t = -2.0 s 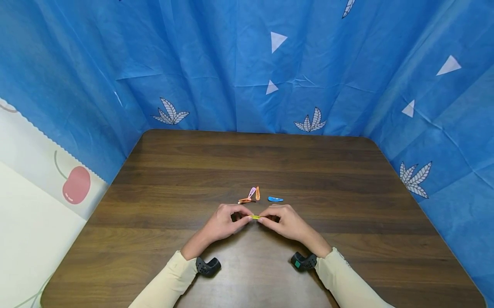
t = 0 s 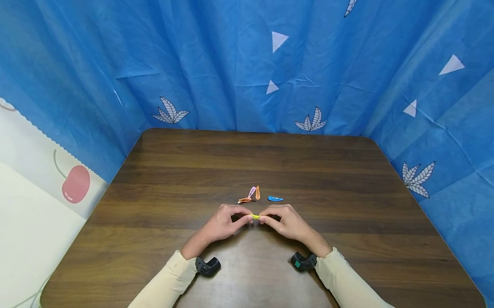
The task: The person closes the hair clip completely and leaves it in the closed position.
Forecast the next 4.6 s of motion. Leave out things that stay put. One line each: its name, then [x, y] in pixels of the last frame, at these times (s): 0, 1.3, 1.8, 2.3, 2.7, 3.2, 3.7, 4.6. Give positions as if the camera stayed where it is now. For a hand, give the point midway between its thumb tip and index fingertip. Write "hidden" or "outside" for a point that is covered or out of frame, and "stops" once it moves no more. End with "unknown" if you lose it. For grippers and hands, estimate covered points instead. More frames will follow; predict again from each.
yellow hair clip: [255, 217] [256, 216] [256, 213] [255, 212] [257, 209] [266, 197] [273, 194] [274, 195]
right hand: [259, 222] [259, 218] [260, 216] [261, 216] [264, 210] [273, 199] [279, 195] [280, 196]

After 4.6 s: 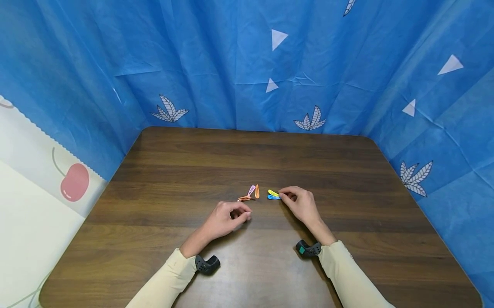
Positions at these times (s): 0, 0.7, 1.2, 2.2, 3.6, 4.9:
left hand: [250, 217] [245, 210] [238, 201] [239, 202] stops
right hand: [280, 195] [279, 195] [278, 195] [274, 197] [255, 205] [257, 205]

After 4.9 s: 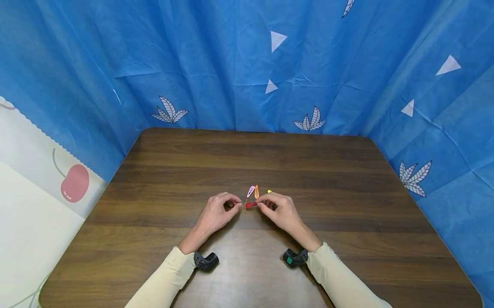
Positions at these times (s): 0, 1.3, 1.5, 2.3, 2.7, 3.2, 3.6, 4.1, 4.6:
left hand: [241, 206] [246, 209] [246, 210] [247, 211] stops
right hand: [257, 205] [255, 209] [252, 212] stops

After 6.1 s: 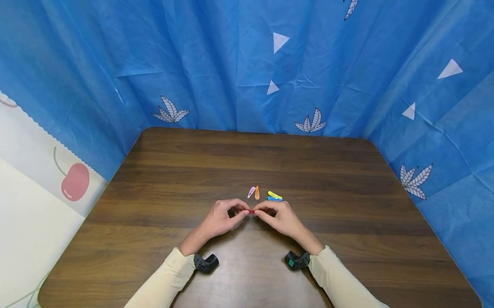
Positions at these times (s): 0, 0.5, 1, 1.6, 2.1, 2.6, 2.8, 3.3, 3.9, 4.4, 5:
red hair clip: [252, 212] [251, 212] [251, 211] [251, 212] [254, 209] [262, 204] [265, 204] [271, 204] stops
right hand: [254, 214] [253, 215] [253, 216] [254, 216] [258, 213] [267, 207] [270, 207] [274, 208] stops

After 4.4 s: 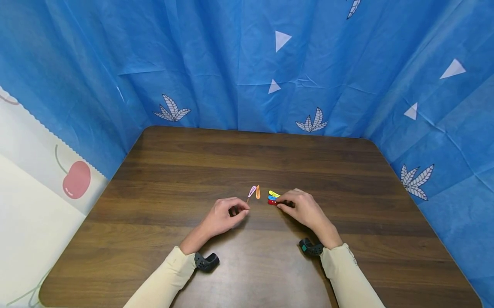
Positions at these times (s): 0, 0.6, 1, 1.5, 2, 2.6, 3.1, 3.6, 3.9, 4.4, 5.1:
orange hair clip: [248, 201] [248, 201] [248, 201] [245, 203] [246, 205] [249, 206] [253, 212] [254, 214] [256, 216] [253, 216] [251, 211]
left hand: [248, 213] [246, 210] [244, 208] [246, 209] [247, 214] [249, 215] [252, 220] [253, 222] [254, 217] [252, 217] [249, 212]
right hand: [277, 207] [277, 206] [276, 207] [272, 209] [270, 210] [260, 208] [256, 214] stops

